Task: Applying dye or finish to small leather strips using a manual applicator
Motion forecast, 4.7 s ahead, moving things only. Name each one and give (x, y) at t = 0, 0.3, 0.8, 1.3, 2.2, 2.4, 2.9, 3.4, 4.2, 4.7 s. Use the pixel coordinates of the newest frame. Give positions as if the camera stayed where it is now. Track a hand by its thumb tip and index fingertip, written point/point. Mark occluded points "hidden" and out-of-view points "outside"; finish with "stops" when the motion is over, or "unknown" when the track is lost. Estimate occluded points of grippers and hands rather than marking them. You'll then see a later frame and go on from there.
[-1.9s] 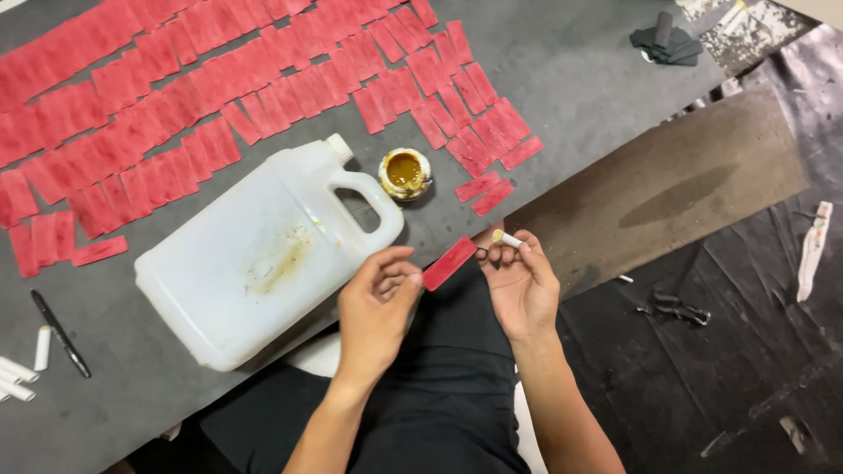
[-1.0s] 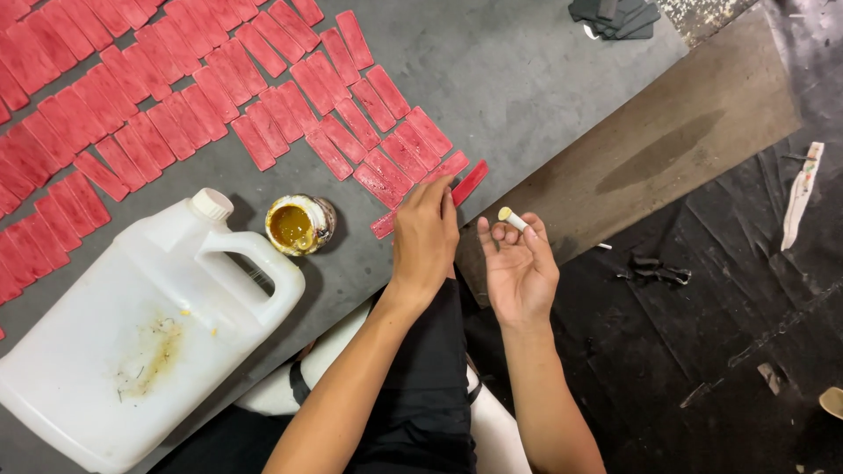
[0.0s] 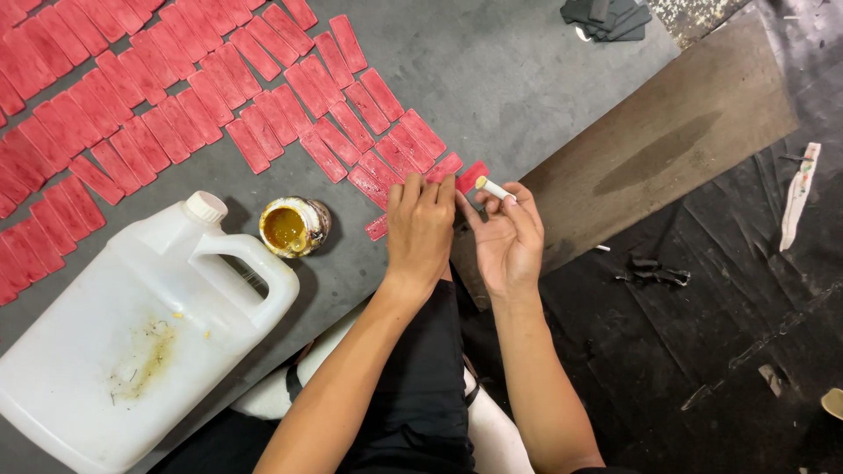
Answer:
red leather strip: (470, 176) (466, 180) (446, 224) stops
white applicator stick: (495, 190) (495, 190) (497, 204) (555, 234) (555, 258) (557, 257) (567, 274) (287, 334) outside (79, 473)
stack of black leather strips: (605, 17) (605, 17) (605, 17) (605, 17) (627, 25) (611, 21) (563, 33) (262, 351) outside outside
left hand: (444, 192)/(452, 175) (434, 188)/(448, 165) (422, 224)/(436, 204) (476, 219)/(475, 201) (586, 43)/(625, 16) (587, 26)/(605, 19) (564, 53)/(581, 39) (248, 359)/(232, 315) outside outside
right hand: (508, 199)/(506, 185) (510, 200)/(507, 186) (512, 213)/(510, 199) (567, 245)/(567, 233) (565, 269)/(565, 261) (568, 268)/(568, 260) (578, 285)/(582, 277) (313, 339)/(292, 329) outside (102, 470)/(74, 464)

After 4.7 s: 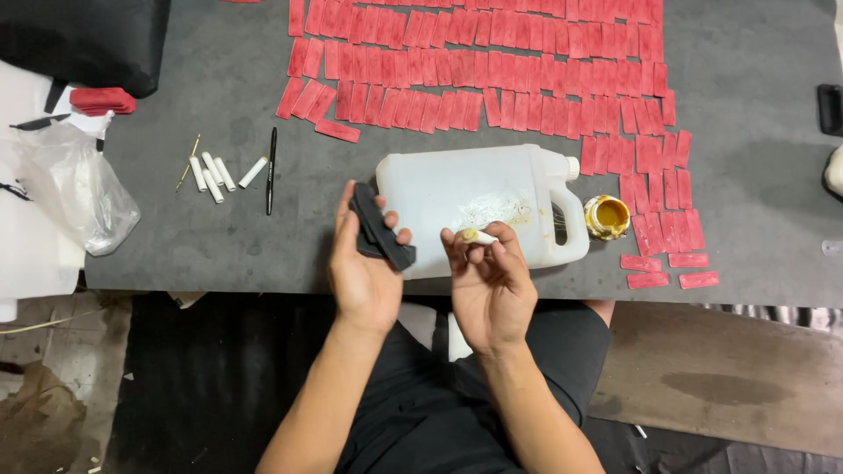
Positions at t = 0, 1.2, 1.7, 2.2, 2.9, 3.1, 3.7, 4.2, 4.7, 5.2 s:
white applicator stick: (479, 237) (525, 287) (534, 290) (543, 267) (506, 207) (548, 213) (573, 253) (572, 270) (555, 261) (536, 256)
stack of black leather strips: (378, 229) (328, 209) (347, 216) (365, 220) (455, 232) (468, 183) stops
left hand: (353, 212)/(354, 182) (330, 235)/(320, 210) (336, 234)/(331, 211) (354, 241)/(362, 229) (459, 240)/(458, 224) (463, 189)/(471, 176) (469, 186)/(475, 158) (471, 191)/(475, 150) (365, 235)/(361, 212) (316, 236)/(301, 213)
right hand: (495, 245)/(489, 229) (537, 294)/(535, 281) (547, 296)/(545, 284) (558, 275)/(554, 263) (527, 220)/(522, 203) (569, 228)/(565, 209) (591, 267)/(586, 250) (589, 285)/(584, 266) (568, 273)/(568, 262) (551, 268)/(550, 257)

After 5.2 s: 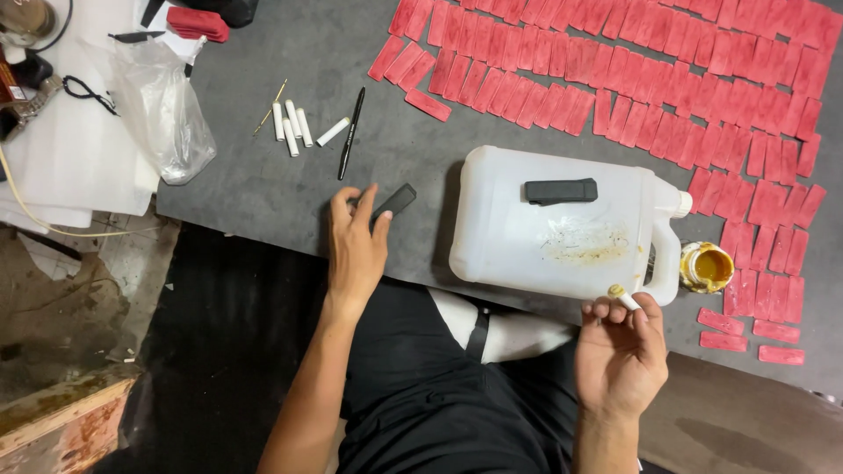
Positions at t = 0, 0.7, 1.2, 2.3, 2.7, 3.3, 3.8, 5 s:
white applicator stick: (624, 298) (659, 317) (690, 336) (735, 265) (773, 278) outside (589, 257) (593, 247)
black leather strip: (394, 203) (521, 189) (577, 184) (594, 251) (587, 251) stops
left hand: (387, 215)/(377, 187) (516, 199)/(527, 180) (575, 185)/(579, 184) (597, 251)/(602, 247) (588, 239)/(599, 240) (575, 246)/(583, 252) (560, 229)/(572, 237) (555, 228)/(566, 236)
right hand: (639, 316)/(641, 304) (672, 333)/(674, 319) (701, 354)/(708, 341) (741, 265)/(746, 261) (788, 286)/(790, 281) outside (596, 270)/(593, 261) (599, 261)/(594, 253)

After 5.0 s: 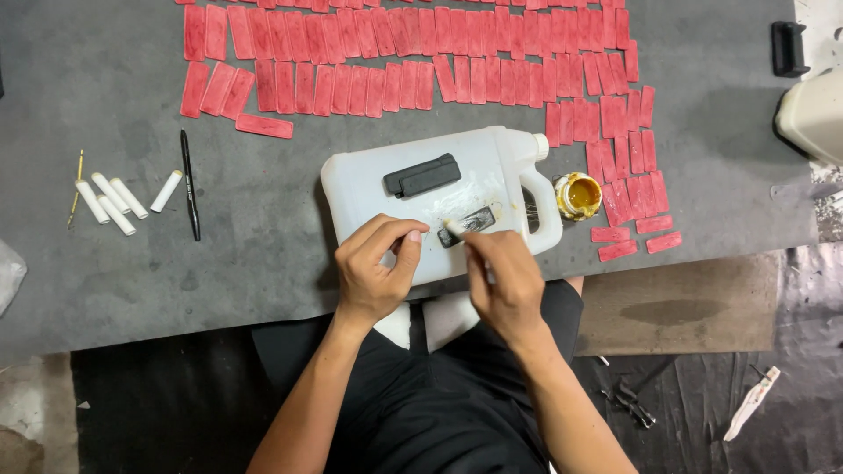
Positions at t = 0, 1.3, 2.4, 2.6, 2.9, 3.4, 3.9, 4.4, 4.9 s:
white applicator stick: (458, 230) (486, 215) (483, 229) (453, 242) (463, 234) (463, 245) (469, 229) (502, 207) (464, 246)
right hand: (469, 241)/(461, 236) (498, 223)/(491, 220) (498, 241)/(489, 238) (465, 251)/(458, 249) (474, 240)/(468, 240) (473, 257)/(468, 255) (484, 239)/(478, 237) (519, 216)/(511, 211) (472, 260)/(465, 257)

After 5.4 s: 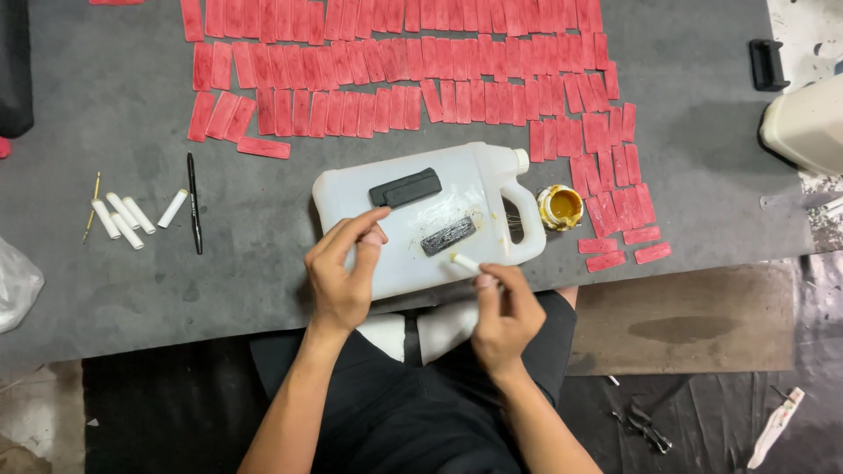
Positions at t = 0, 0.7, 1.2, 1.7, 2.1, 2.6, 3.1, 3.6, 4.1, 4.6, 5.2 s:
white applicator stick: (466, 263) (516, 236) (520, 233) (526, 232) (521, 228) (512, 225) (517, 223) (516, 220) (516, 221) (511, 234) (545, 255)
black leather strip: (448, 236) (450, 239) (452, 244) (455, 235) (275, 216) (247, 197) (248, 207) (238, 202) stops
left hand: (373, 233)/(388, 212) (425, 268)/(422, 248) (434, 274)/(427, 256) (442, 260)/(433, 240) (261, 245)/(241, 228) (235, 223)/(225, 211) (232, 242)/(228, 226) (247, 230)/(227, 229) (232, 239)/(225, 222) (388, 220)/(377, 202) (454, 251)/(450, 242)
right hand: (488, 270)/(482, 266) (534, 246)/(533, 236) (541, 243)/(541, 233) (547, 243)/(545, 232) (541, 239)/(539, 230) (533, 238)/(528, 230) (539, 234)/(534, 226) (538, 231)/(534, 224) (537, 232)/(534, 225) (529, 245)/(528, 235) (562, 267)/(561, 256)

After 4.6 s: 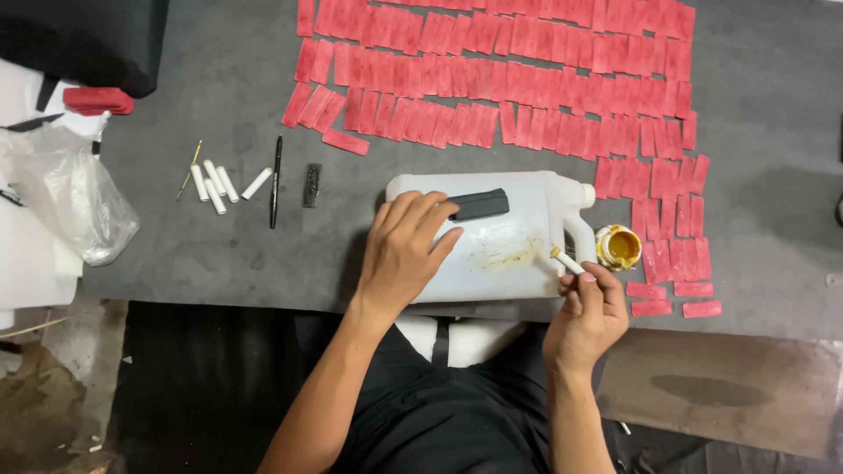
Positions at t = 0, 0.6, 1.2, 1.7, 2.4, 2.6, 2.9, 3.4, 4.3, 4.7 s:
white applicator stick: (569, 262) (599, 289) (632, 242) (649, 272) (720, 265) (553, 261) (517, 264) (523, 253) (498, 265) (516, 255)
left hand: (460, 229)/(454, 210) (518, 269)/(515, 260) (504, 265)/(502, 250) (494, 257)/(499, 252) (488, 255)/(494, 252) (484, 255)/(491, 252) (483, 254)/(490, 251) (477, 251)/(485, 249) stops
right hand: (586, 277)/(586, 266) (615, 304)/(615, 293) (637, 242)/(639, 237) (662, 279)/(663, 274) (746, 290)/(748, 282) (570, 271)/(572, 265) (526, 274)/(521, 271) (533, 265)/(526, 261) (510, 272)/(504, 271) (530, 262)/(524, 260)

